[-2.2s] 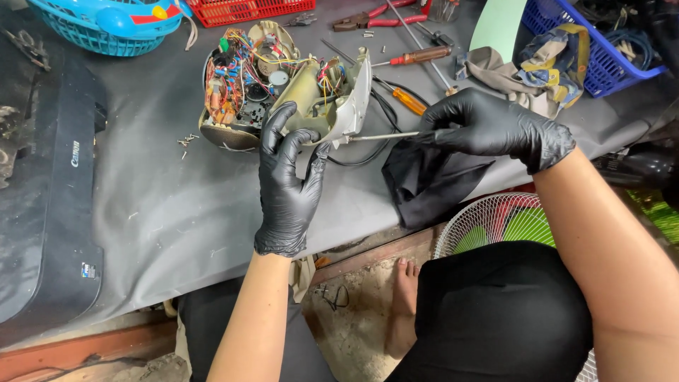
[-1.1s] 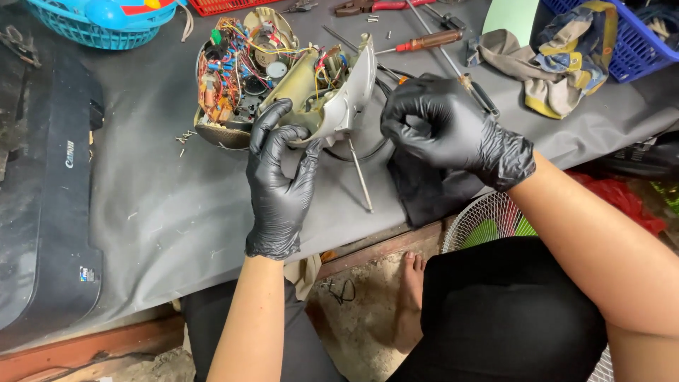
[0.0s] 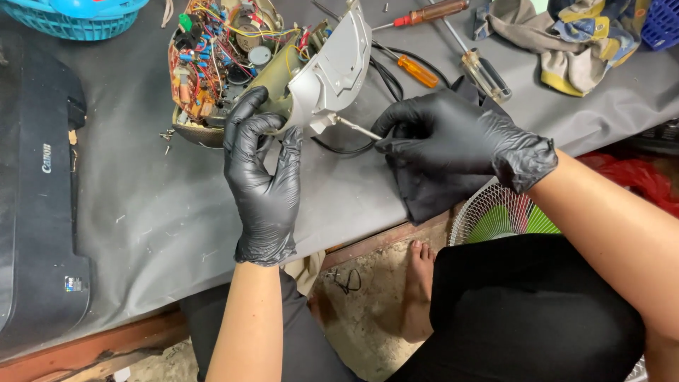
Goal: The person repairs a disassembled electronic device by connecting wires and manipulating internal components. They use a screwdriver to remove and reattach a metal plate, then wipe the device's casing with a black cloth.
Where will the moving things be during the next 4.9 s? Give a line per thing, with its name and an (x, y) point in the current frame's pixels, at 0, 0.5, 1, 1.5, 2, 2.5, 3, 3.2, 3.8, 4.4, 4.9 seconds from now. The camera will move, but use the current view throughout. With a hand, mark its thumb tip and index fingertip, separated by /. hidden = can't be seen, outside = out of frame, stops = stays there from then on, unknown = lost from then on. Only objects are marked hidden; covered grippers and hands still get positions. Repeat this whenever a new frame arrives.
silver radio casing half with antenna: (316, 72) (319, 75) (314, 71) (307, 66) (321, 73) (319, 47) (319, 80) (314, 84) (326, 88) (321, 95) (321, 92)
left hand: (292, 125)/(280, 127) (284, 127)/(273, 115) (310, 123)/(244, 77) (307, 120)/(239, 75) (316, 125)/(273, 88) (308, 122)/(273, 85) (310, 138)/(269, 133) (308, 145)/(266, 146) (321, 148)/(287, 158) (329, 193)/(315, 153) (315, 192)/(310, 158)
right hand: (387, 147)/(377, 141) (404, 81)/(398, 74) (413, 23)/(393, 31) (392, 22)/(373, 15) (368, 23)/outside (283, 138)/(293, 128) (435, 91)/(425, 75) (425, 147)/(409, 124) (335, 185)/(343, 200) (348, 202)/(325, 189) (436, 157)/(419, 130)

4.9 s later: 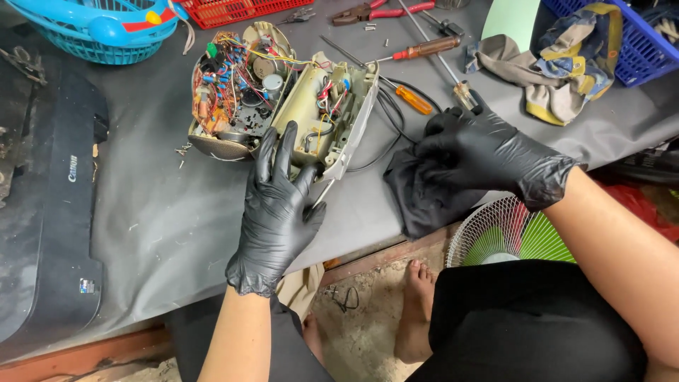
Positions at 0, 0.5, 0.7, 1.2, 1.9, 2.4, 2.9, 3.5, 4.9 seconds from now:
black cloth: (430, 191) (414, 133) (401, 129) (391, 137) (372, 168) (381, 145) (359, 183) (380, 153) (426, 118)
left hand: (318, 205)/(315, 174) (340, 169)/(324, 176) (331, 162)/(323, 164) (321, 157)/(313, 164) (318, 161)/(315, 164) (322, 163)/(316, 163) (316, 163)/(315, 164) (316, 164)/(311, 166) (291, 164)/(273, 147)
right hand: (432, 177)/(416, 152) (448, 73)/(444, 59) (424, 84)/(423, 71) (387, 92)/(387, 83) (337, 133)/(356, 140) (362, 107)/(375, 99) (325, 140)/(340, 141) (352, 94)/(369, 107) outside

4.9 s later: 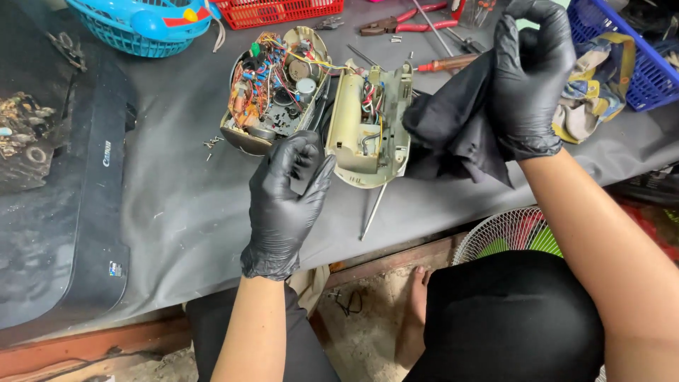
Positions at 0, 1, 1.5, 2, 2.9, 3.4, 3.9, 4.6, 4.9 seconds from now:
silver radio casing half with antenna: (368, 124) (365, 136) (370, 134) (369, 133) (366, 139) (366, 143) (368, 134) (372, 124) (368, 125)
black cloth: (454, 127) (413, 163) (416, 168) (416, 169) (407, 174) (411, 172) (415, 172) (445, 153) (456, 145)
left hand: (330, 162)/(315, 145) (345, 169)/(325, 140) (343, 170)/(325, 140) (341, 172)/(323, 142) (343, 171)/(324, 142) (345, 175)/(321, 134) (347, 174)/(319, 135) (364, 173)/(329, 134) (346, 169)/(323, 130)
right hand: (507, 20)/(511, 20) (345, 127)/(344, 118) (356, 144)/(350, 136) (355, 138)/(352, 126) (340, 138)/(331, 140) (363, 132)/(326, 135) (359, 111)/(338, 97) unknown

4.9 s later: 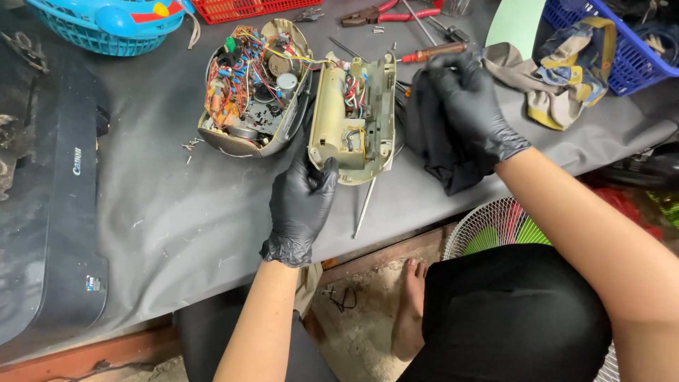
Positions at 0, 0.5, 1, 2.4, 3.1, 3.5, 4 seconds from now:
silver radio casing half with antenna: (352, 119) (348, 110) (340, 117) (329, 101) (319, 82) (312, 76) (314, 77)
black cloth: (443, 136) (424, 148) (407, 154) (402, 131) (408, 132) (405, 139) (364, 201)
left hand: (332, 165)/(307, 126) (336, 153)/(315, 140) (328, 155)/(307, 136) (290, 156)/(309, 148) (278, 157)/(303, 144) stops
right hand: (438, 72)/(431, 68) (388, 119)/(382, 87) (385, 117)/(381, 86) (391, 147)/(365, 72) (422, 75)/(417, 51) (416, 99)/(406, 80) (354, 173)/(333, 156)

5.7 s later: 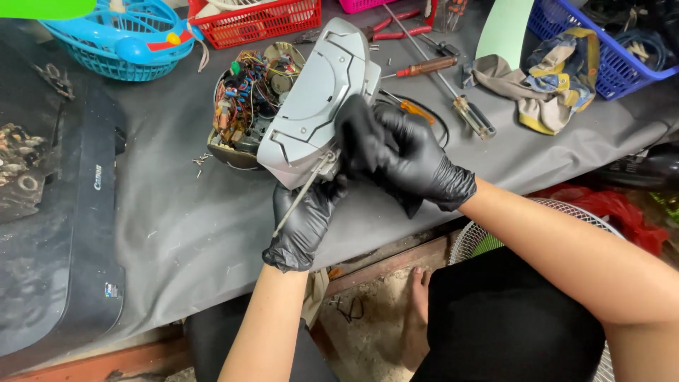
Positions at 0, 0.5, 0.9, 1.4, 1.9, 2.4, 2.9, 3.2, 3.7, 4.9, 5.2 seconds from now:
silver radio casing half with antenna: (318, 104) (340, 109) (349, 119) (353, 120) (346, 122) (321, 109) (339, 120) (335, 134) (333, 134) (333, 140) (330, 125)
black cloth: (371, 146) (399, 142) (403, 152) (404, 164) (403, 146) (393, 134) (394, 151) (395, 148) (389, 145) (381, 129) (394, 141)
left hand: (301, 170)/(321, 158) (306, 172)/(323, 156) (325, 179)/(319, 168) (323, 185)/(319, 169) (317, 180)/(318, 185) (285, 164)/(316, 154) (310, 175)/(313, 163) (313, 166)/(315, 154) (306, 163)/(312, 156) (323, 156)/(313, 135) (306, 144)/(297, 125)
right hand: (377, 120)/(378, 105) (398, 90)/(387, 93) (407, 96)/(394, 107) (396, 96)/(400, 114) (421, 78)/(411, 67) (416, 86)/(420, 89) (405, 92)/(397, 100) (390, 116)/(389, 112) (385, 130)/(379, 113) (393, 84)/(390, 67) (389, 98)/(392, 87)

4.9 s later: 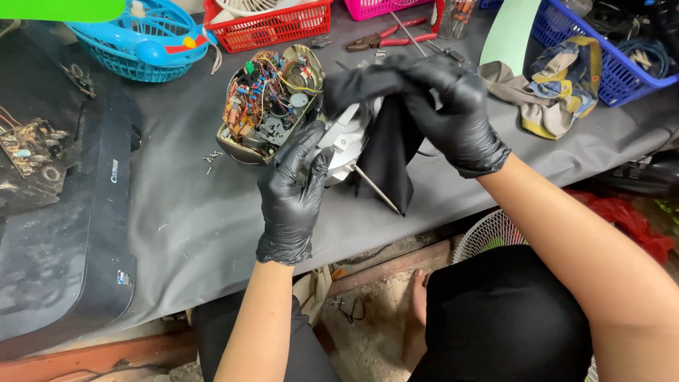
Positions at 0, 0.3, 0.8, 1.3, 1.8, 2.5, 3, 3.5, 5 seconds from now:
silver radio casing half with antenna: (342, 136) (339, 123) (340, 113) (346, 111) (349, 119) (344, 123) (343, 120) (343, 122) (347, 126)
black cloth: (387, 127) (400, 141) (339, 139) (341, 139) (362, 143) (389, 149) (393, 144) (397, 150) (411, 134)
left hand: (332, 152)/(323, 130) (316, 140)/(307, 122) (309, 144)/(304, 126) (304, 145)/(301, 127) (314, 145)/(310, 129) (310, 146)/(309, 131) (314, 150)/(312, 131) (315, 153)/(311, 133) (344, 165)/(343, 151)
right hand: (400, 85)/(397, 69) (396, 99)/(399, 88) (333, 183)/(308, 149) (344, 183)/(315, 153) (368, 176)/(344, 157) (389, 145)/(375, 132) (393, 128)/(382, 96) (413, 104)/(387, 96) (419, 107)/(426, 76)

